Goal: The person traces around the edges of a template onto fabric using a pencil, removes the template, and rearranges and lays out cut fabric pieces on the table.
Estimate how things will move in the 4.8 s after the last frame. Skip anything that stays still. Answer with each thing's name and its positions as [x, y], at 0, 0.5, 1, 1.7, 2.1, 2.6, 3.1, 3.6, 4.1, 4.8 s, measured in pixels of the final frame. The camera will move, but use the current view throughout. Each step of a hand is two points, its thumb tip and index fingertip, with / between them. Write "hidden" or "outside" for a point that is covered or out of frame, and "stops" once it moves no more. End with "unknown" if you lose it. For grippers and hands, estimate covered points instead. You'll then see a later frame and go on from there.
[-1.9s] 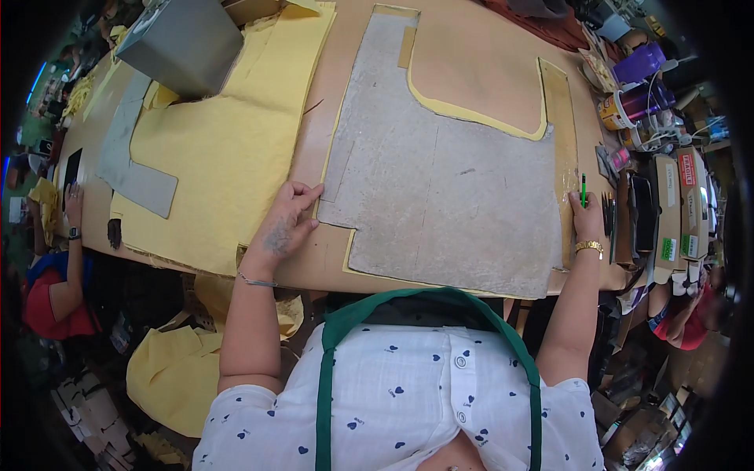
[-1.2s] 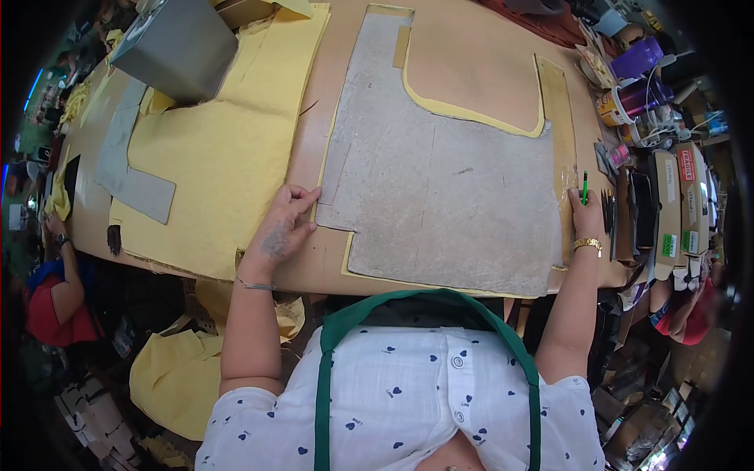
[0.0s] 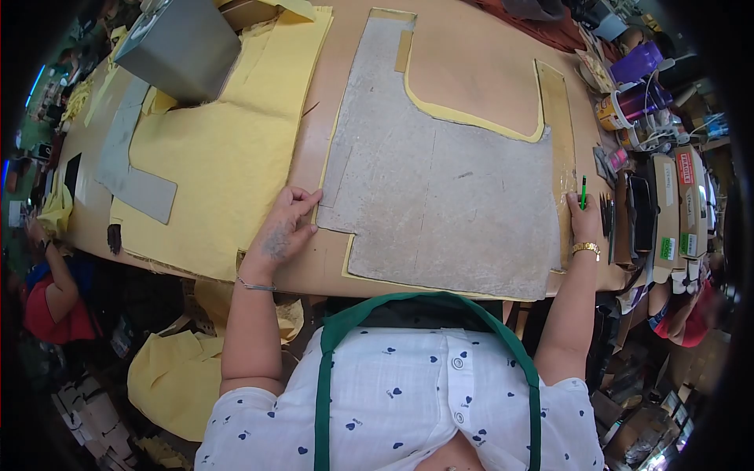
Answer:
left hand: [312, 230]/[323, 191] [310, 228]/[322, 192] [308, 225]/[322, 191] [313, 222]/[322, 193] [315, 222]/[321, 194] [315, 220]/[320, 194] [315, 220]/[320, 194] [319, 216]/[320, 188] stops

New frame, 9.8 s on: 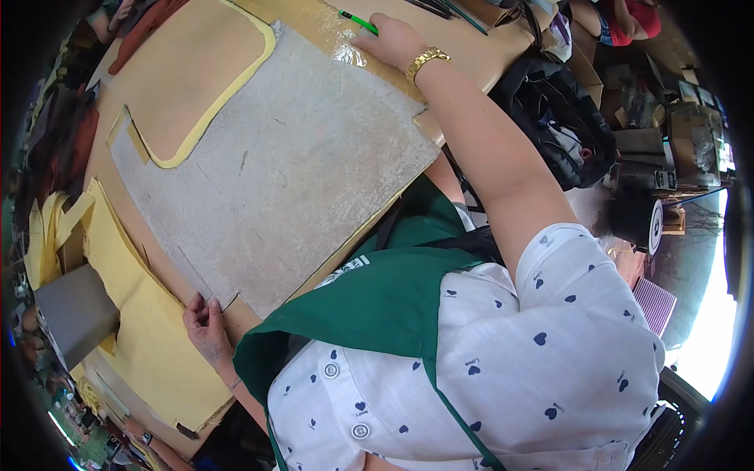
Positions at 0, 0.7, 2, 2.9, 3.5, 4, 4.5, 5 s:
large grey U-shaped template: [283, 159] [283, 159] [272, 174] [267, 177] stops
U-shaped yellow fabric piece: [226, 94] [226, 94] [225, 104] [216, 102] [211, 104] [212, 103] [209, 109] [209, 109]

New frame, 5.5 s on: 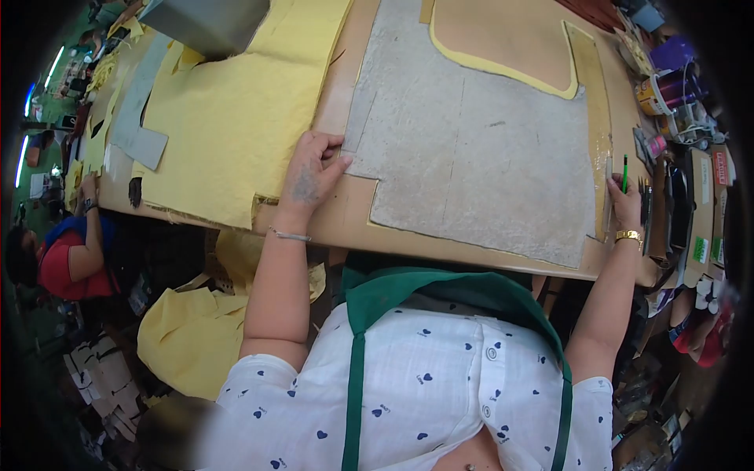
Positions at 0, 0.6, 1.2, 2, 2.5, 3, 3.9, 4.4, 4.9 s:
green pencil: [624, 174] [625, 177] [447, 78] [434, 85] [434, 85] [434, 86] [462, 75] outside outside
U-shaped yellow fabric piece: [503, 71] [503, 71] [503, 71] [497, 101] [501, 96] [501, 91] [484, 67] stops
left hand: [347, 159]/[340, 143] [349, 124]/[338, 107] [399, 2]/[400, 1] outside outside outside outside outside unknown
right hand: [609, 179]/[610, 176] [609, 183]/[612, 178] [462, 83]/[460, 71] [444, 84]/[449, 76] [443, 82]/[449, 76] [442, 83]/[448, 75] [453, 77]/[454, 70] outside outside

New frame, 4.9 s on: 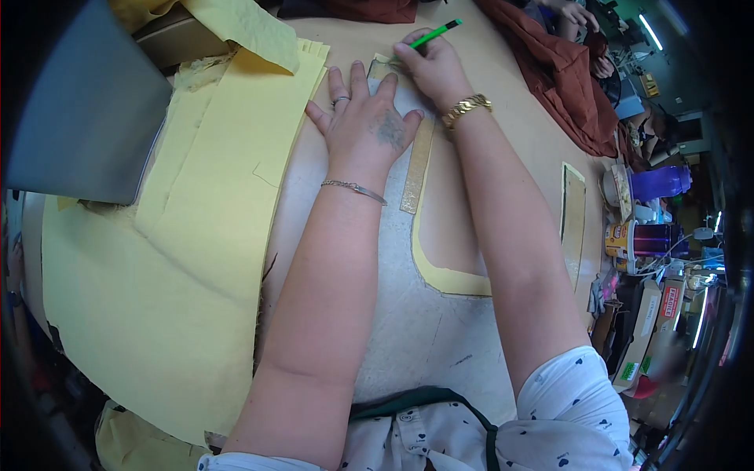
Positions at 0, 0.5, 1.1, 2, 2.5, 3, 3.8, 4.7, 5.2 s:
green pencil: [431, 35] [474, 48] [484, 102] [455, 92] [502, 224] [481, 109] [560, 297] [583, 287] [582, 287]
U-shaped yellow fabric piece: [469, 285] [469, 285] [469, 285] [469, 285] [469, 285] [469, 285] [469, 285] [489, 263] [468, 256]
right hand: [395, 47]/[402, 48] [447, 71]/[454, 74] [453, 102]/[457, 104] [438, 108]/[445, 106] [465, 242]/[471, 235] [452, 109]/[454, 110] [542, 294]/[543, 289] [577, 298]/[576, 298] [576, 300]/[573, 299]

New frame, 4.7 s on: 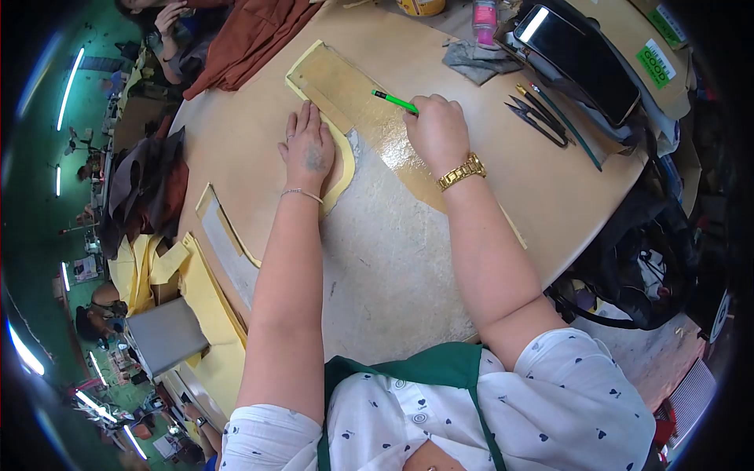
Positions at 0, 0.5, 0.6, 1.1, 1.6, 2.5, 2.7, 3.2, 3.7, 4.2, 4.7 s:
green pencil: [396, 101] [396, 102] [398, 102] [387, 98] [241, 251] [285, 81] [265, 60] [251, 245] [307, 182] [270, 65] [294, 45]
U-shaped yellow fabric piece: [336, 192] [332, 201] [328, 225] stops
left hand: [323, 126]/[313, 107] [319, 125]/[300, 103] [322, 134]/[310, 108] [383, 237]/[370, 200] [388, 233]/[373, 196] [391, 244]/[369, 198] [392, 243]/[370, 198] [380, 227]/[364, 188] [391, 241]/[375, 198] [388, 242]/[370, 194] [364, 210]/[355, 185]
right hand: [407, 115]/[414, 112] [412, 116]/[414, 117] [411, 117]/[416, 114] [375, 119]/[380, 118] [241, 272]/[248, 265] [290, 100]/[298, 94] [268, 75]/[273, 71] [252, 265]/[262, 261] [309, 206]/[312, 199] [270, 83]/[278, 80] [279, 57]/[291, 59]

